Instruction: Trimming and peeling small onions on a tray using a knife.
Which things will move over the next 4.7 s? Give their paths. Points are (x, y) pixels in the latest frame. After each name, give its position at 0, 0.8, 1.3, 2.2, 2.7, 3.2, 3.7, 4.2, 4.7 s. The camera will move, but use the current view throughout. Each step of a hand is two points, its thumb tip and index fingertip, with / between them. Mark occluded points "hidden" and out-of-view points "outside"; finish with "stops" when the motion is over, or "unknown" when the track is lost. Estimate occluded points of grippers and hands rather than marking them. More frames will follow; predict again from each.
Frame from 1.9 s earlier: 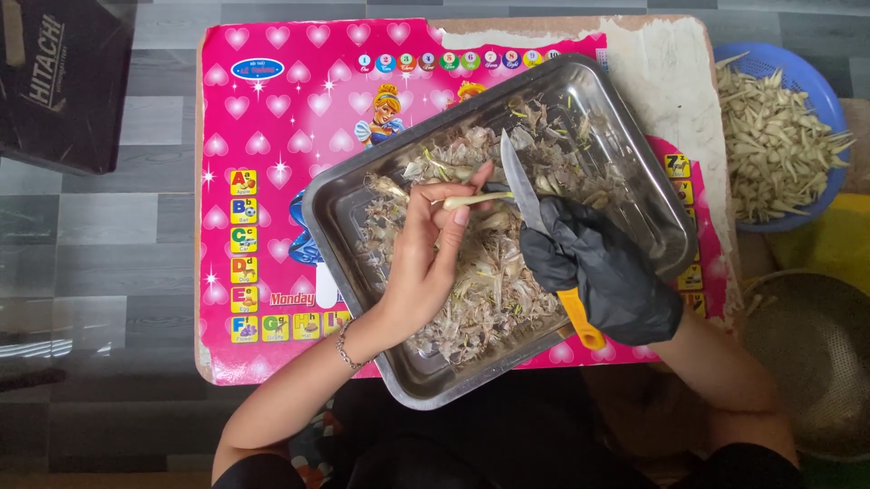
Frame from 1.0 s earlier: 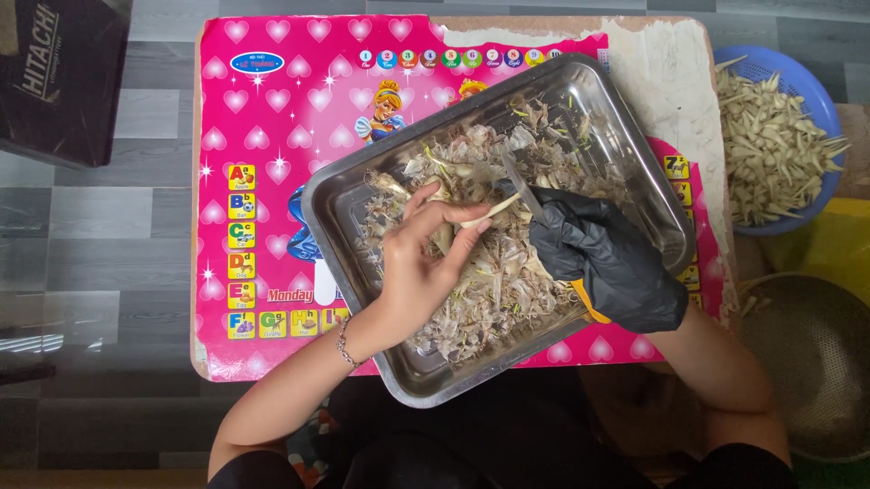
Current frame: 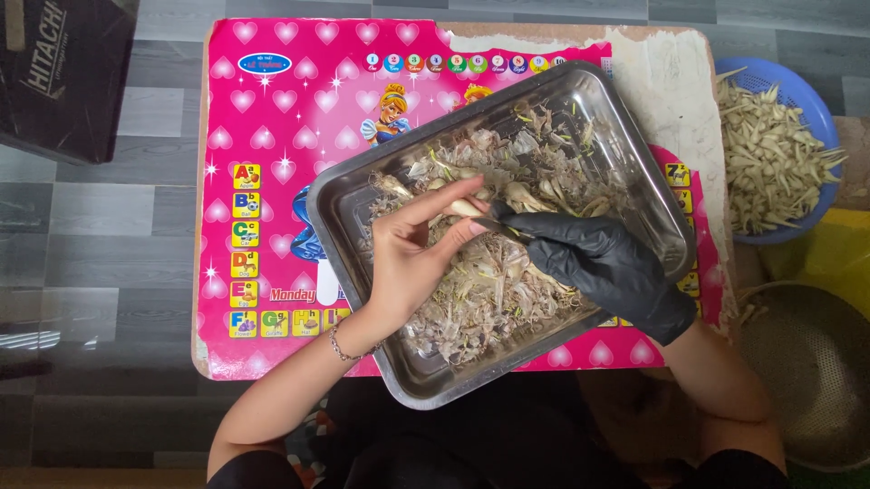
knife with yellow handle: (517, 235) (519, 234) (508, 231) (512, 234) (513, 234) (516, 235) (539, 197) (521, 229) (520, 228)
small pale onion with straight stem: (470, 211) (484, 206) (492, 206) (509, 217) (509, 217) (508, 218) (508, 224) (502, 232) (502, 233)
left hand: (494, 224)/(484, 181) (480, 218)/(479, 161) (493, 244)/(500, 177) (508, 252)/(507, 206) (511, 251)/(509, 206) (512, 251)/(511, 209) (510, 243)/(516, 210) (506, 244)/(516, 220) (508, 248)/(511, 219)
right hand: (546, 246)/(520, 222) (537, 252)/(515, 203) (525, 249)/(508, 215) (525, 252)/(512, 203) (515, 246)/(512, 201) (519, 246)/(513, 199) (551, 225)/(533, 178) (535, 239)/(519, 200) (521, 246)/(510, 202)

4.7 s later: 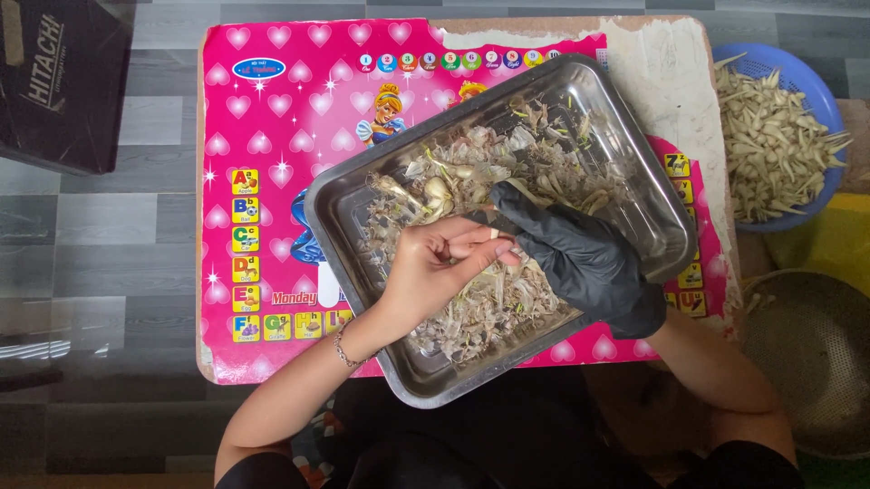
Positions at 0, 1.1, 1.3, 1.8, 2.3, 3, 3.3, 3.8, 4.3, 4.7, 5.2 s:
knife with yellow handle: (511, 227) (517, 226) (542, 201) (516, 226) (513, 236) (512, 233) (528, 228) (533, 216) (508, 234) (527, 206) (538, 213)
small pale onion with straight stem: (493, 232) (496, 227) (495, 216) (499, 230) (500, 239) (498, 235) (500, 218) (502, 219) (494, 232) (505, 217) (504, 218)
right hand: (513, 245)/(500, 200) (531, 241)/(509, 199) (547, 231)/(537, 174) (540, 241)/(517, 200) (523, 247)/(502, 207) (533, 244)/(515, 203) (539, 239)/(521, 191) (542, 239)/(526, 190) (532, 241)/(510, 206) (545, 232)/(528, 191) (549, 243)/(533, 177)

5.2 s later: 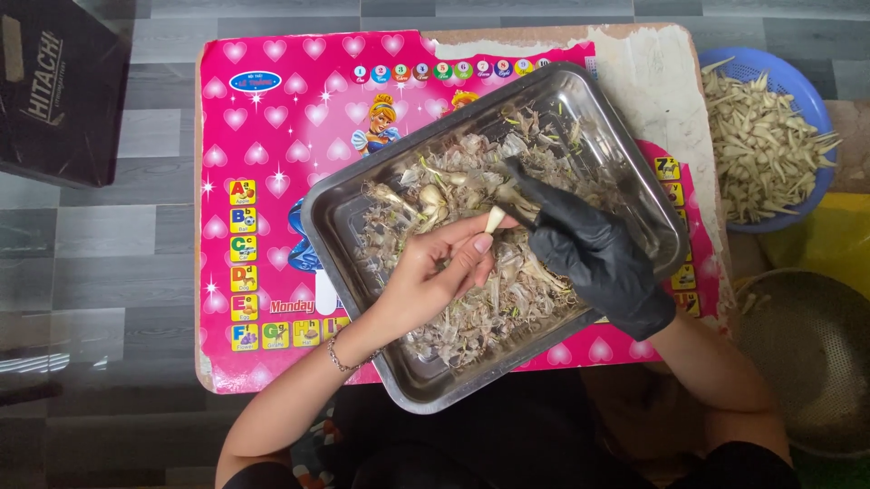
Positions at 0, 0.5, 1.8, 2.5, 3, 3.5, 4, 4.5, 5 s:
knife with yellow handle: (526, 215) (524, 220) hidden (555, 175) (544, 179) (532, 235) (542, 212) (496, 220) (496, 238)
small slender curved onion: hidden hidden hidden hidden hidden (498, 247) (479, 222) (481, 227) (472, 233)
left hand: (481, 241)/(504, 214) (488, 244)/(513, 220) (509, 316)/(511, 296) (505, 330)/(503, 308) (506, 289)/(511, 270) (498, 252)/(506, 226) (485, 241)/(485, 203) (486, 245)/(471, 185) (474, 229)/(480, 209)
right hand: (538, 243)/(520, 180) (536, 237)/(512, 198) (835, 147)/(863, 127) (556, 194)/(550, 169) (545, 198)/(549, 182) (520, 244)/(517, 222) (539, 212)/(520, 162) (517, 235)/(489, 204) (514, 249)/(478, 218)

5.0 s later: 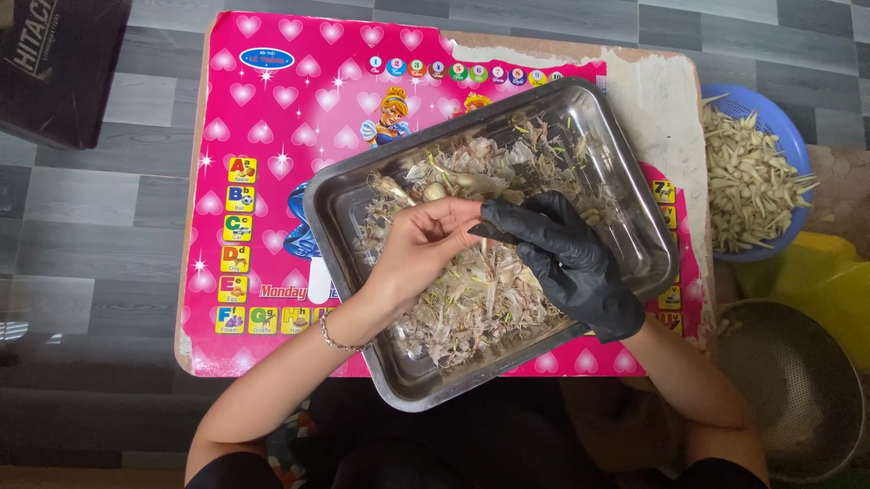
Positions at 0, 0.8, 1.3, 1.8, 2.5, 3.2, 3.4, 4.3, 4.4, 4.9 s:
knife with yellow handle: (508, 238) (509, 261) (507, 273) (501, 269) (506, 263) (502, 264) (506, 256) (536, 236) (535, 236) (547, 247)
small slender curved onion: (483, 231) (484, 238) (487, 253) (482, 253) (483, 250) (485, 247) (481, 240) (520, 238) (518, 241) (488, 221)
left hand: (485, 227)/(493, 209) (479, 232)/(483, 233) (488, 247)/(494, 243) (483, 242)/(489, 238) (483, 245)/(489, 245) (485, 238)/(491, 230) (484, 240)/(491, 228) (513, 255)/(515, 235) (508, 250)/(515, 234) (489, 241)/(498, 226)
right hand: (524, 250)/(495, 216) (523, 271)/(493, 232) (523, 269)/(498, 242) (520, 264)/(518, 248) (514, 271)/(497, 241) (519, 276)/(490, 246) (519, 265)/(495, 237) (527, 237)/(536, 223) (530, 239)/(539, 223) (542, 257)/(525, 185)

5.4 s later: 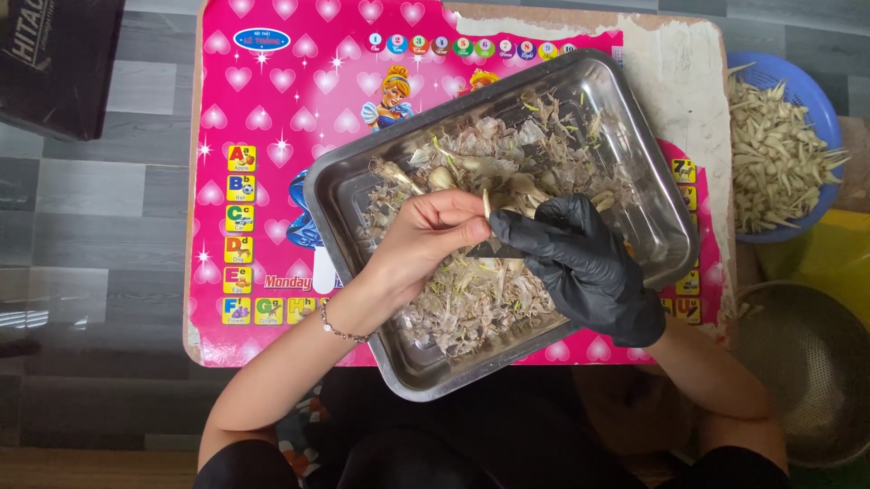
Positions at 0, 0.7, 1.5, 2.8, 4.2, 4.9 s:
knife with yellow handle: (511, 251) (530, 232) (518, 229) (518, 257) stops
small slender curved onion: (487, 208) (501, 223) (487, 219) (486, 235) (488, 230) (491, 229)
left hand: (488, 226)/(492, 212) (506, 229)/(511, 211) (480, 203)/(499, 191) (489, 225)/(495, 220) (489, 217)/(498, 217) (488, 217)/(500, 212)
right hand: (522, 262)/(503, 233) (537, 236)/(517, 195) (543, 247)/(525, 225) (536, 265)/(515, 243) stops

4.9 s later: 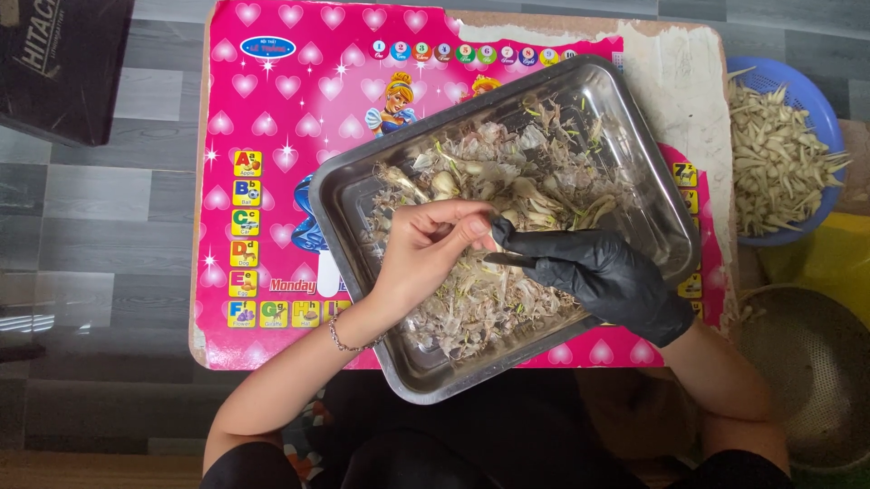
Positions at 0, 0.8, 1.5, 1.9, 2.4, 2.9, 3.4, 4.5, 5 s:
knife with yellow handle: (522, 262) (519, 250) (543, 208) (519, 227) (519, 226) (519, 224) (518, 229) (518, 233) (531, 229)
small slender curved onion: (491, 231) (489, 231) (495, 234) (499, 221) (495, 222) (499, 219) (496, 223) (498, 221) (508, 218)
left hand: (487, 219)/(499, 214) (486, 221)/(498, 218) (490, 222)/(504, 211) (487, 218)/(495, 200) (488, 221)/(493, 200) (488, 220)/(494, 198) (493, 223)/(498, 203) (490, 224)/(504, 208) (497, 228)/(508, 198)
right hand: (538, 267)/(515, 241) (541, 254)/(517, 237) (559, 236)/(531, 199) (542, 276)/(512, 218) (547, 261)/(520, 227) (548, 260)/(527, 229) (544, 262)/(518, 221) (553, 247)/(527, 228) (553, 246)/(529, 219)

